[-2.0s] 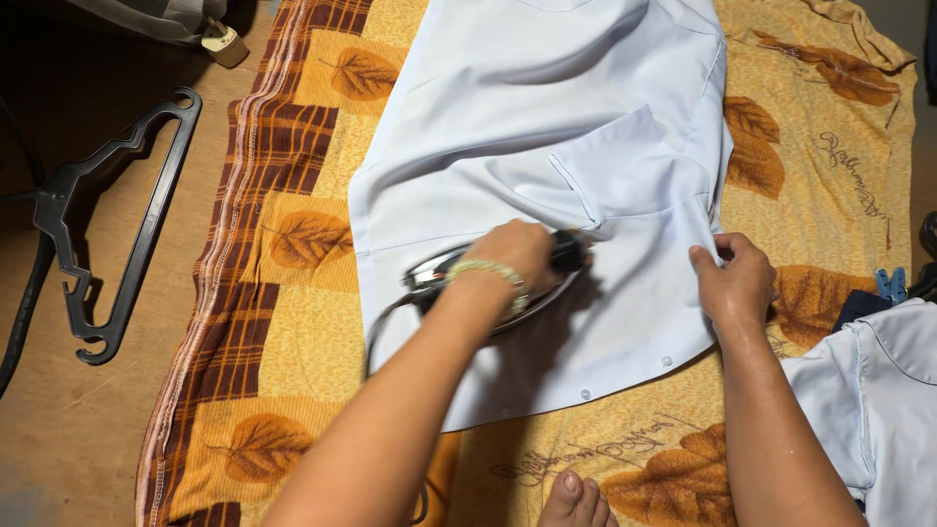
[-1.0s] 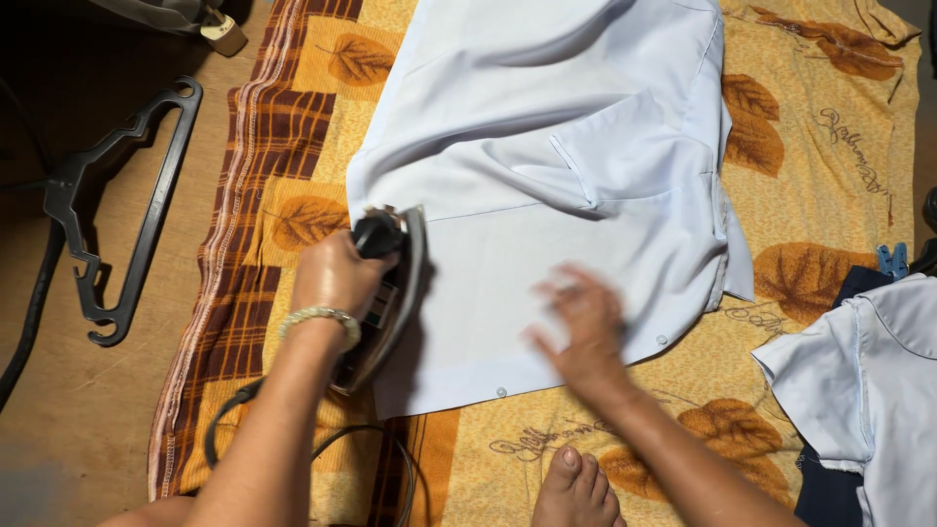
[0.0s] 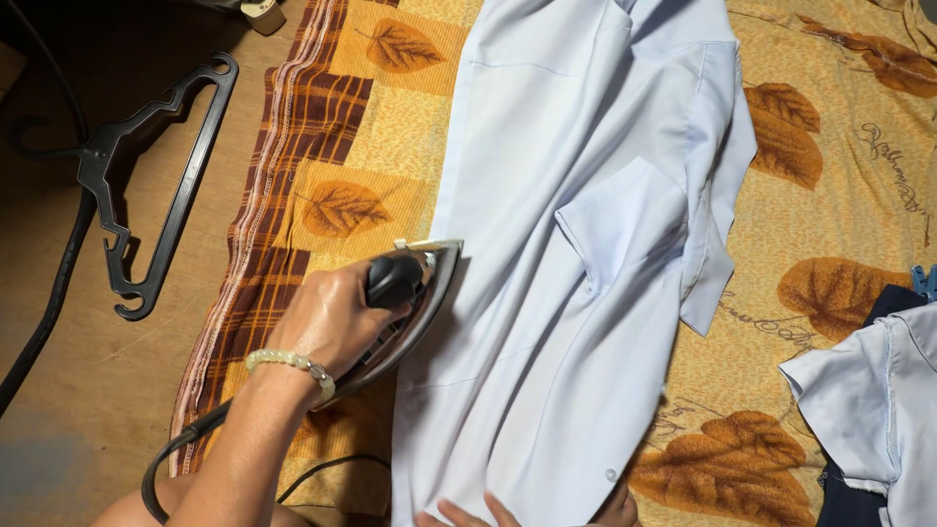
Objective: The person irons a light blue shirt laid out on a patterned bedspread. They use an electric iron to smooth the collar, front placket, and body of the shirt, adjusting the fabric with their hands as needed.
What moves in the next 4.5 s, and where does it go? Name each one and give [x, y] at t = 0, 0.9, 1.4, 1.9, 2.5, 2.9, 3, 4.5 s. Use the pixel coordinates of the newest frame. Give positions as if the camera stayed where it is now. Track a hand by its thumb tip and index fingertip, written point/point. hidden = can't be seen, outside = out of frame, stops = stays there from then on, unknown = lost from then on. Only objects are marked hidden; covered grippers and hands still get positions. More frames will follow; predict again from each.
black and chrome electric iron: [384, 315] [355, 282] [342, 277] [343, 267] [341, 283] [356, 292] [360, 297] [521, 266]
light blue button-up shirt: [571, 256] [560, 187] [527, 148] [549, 199] [541, 215] [549, 222] [549, 222] [535, 206]
left hand: [401, 309]/[397, 282] [384, 284]/[363, 282] [373, 283]/[349, 282] [353, 281]/[332, 267] [361, 284]/[338, 273] [377, 292]/[356, 277] [380, 298]/[360, 278] [572, 270]/[559, 260]
right hand: outside/[423, 494] [450, 144]/[437, 142] [397, 122]/[387, 87] [661, 214]/[670, 203] [497, 512]/[446, 429] outside/[419, 504] [480, 524]/[440, 479] [706, 239]/[725, 232]

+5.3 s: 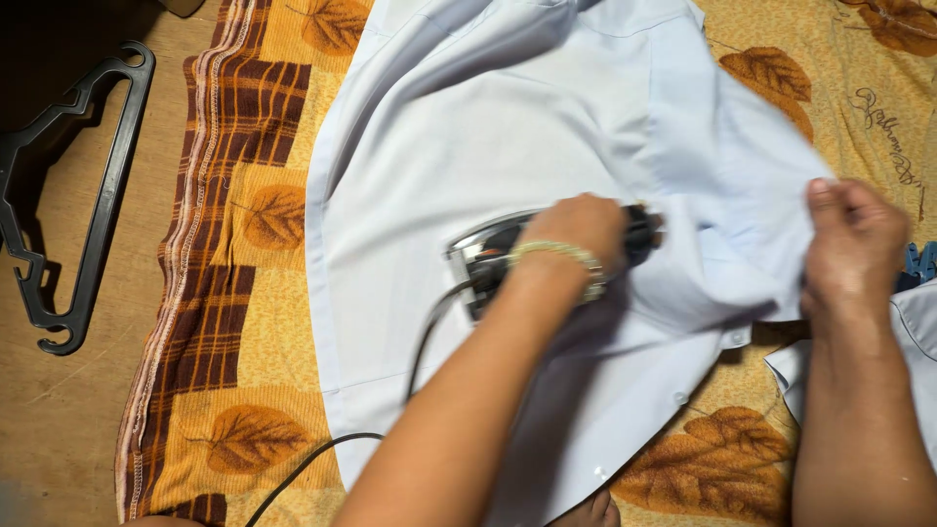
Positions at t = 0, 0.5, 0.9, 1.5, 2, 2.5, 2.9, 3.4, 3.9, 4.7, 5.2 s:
black and chrome electric iron: [553, 256] [545, 231] [314, 270] [567, 203] [488, 170] [358, 287] [528, 282] [507, 235] [321, 293] [603, 221] [376, 206]
light blue button-up shirt: [534, 205] [532, 202] [545, 227] [537, 220] [537, 220] [535, 232] [520, 229] [535, 219] stops
left hand: [605, 247]/[600, 237] [593, 206]/[589, 204] [334, 241]/[308, 238] [623, 196]/[615, 173] [524, 142]/[509, 124] [380, 283]/[366, 261] [581, 300]/[571, 275] [554, 215]/[544, 203] [342, 265]/[320, 260] [668, 212]/[662, 187] [400, 175]/[370, 166]
right hand: [809, 186]/[803, 194] [712, 190]/[718, 175] [604, 248]/[617, 191] [744, 163]/[735, 138] [660, 220]/[659, 192] [630, 359]/[616, 327] [739, 232]/[723, 214] [666, 249]/[663, 207] [583, 283]/[581, 242] [717, 254]/[717, 173] [552, 304]/[566, 228]

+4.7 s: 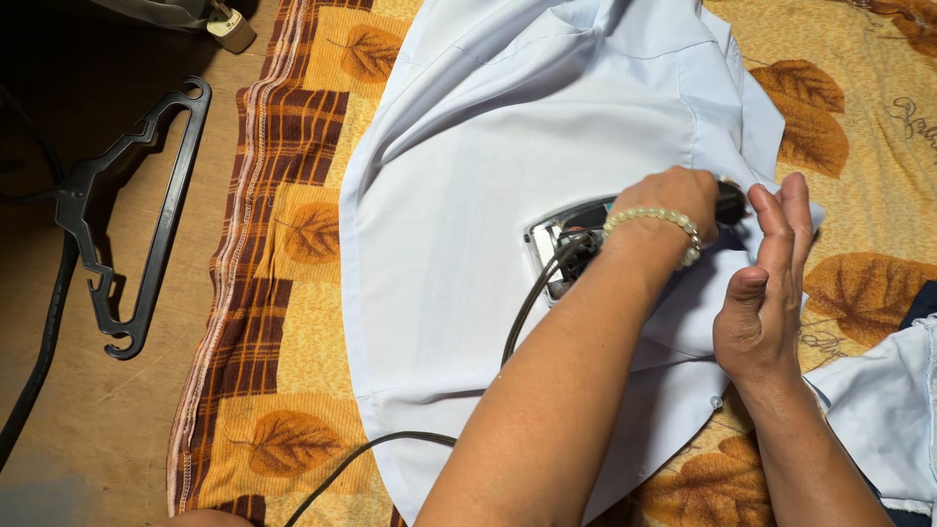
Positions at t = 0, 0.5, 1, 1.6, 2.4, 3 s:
black and chrome electric iron: [630, 234] [397, 217] [377, 326] [379, 252] [356, 320] [343, 311]
light blue button-up shirt: [549, 227] [549, 227] [554, 241] [561, 227] [567, 265] [541, 239]
left hand: [700, 227]/[694, 200] [421, 186]/[392, 176] [388, 319]/[381, 294] [397, 225]/[373, 216] [373, 305]/[354, 290] [368, 317]/[359, 298]
right hand: [756, 280]/[756, 189] [575, 323]/[590, 242] [531, 395]/[525, 292] [463, 368]/[430, 328] outside/[451, 509] [458, 208]/[437, 188]

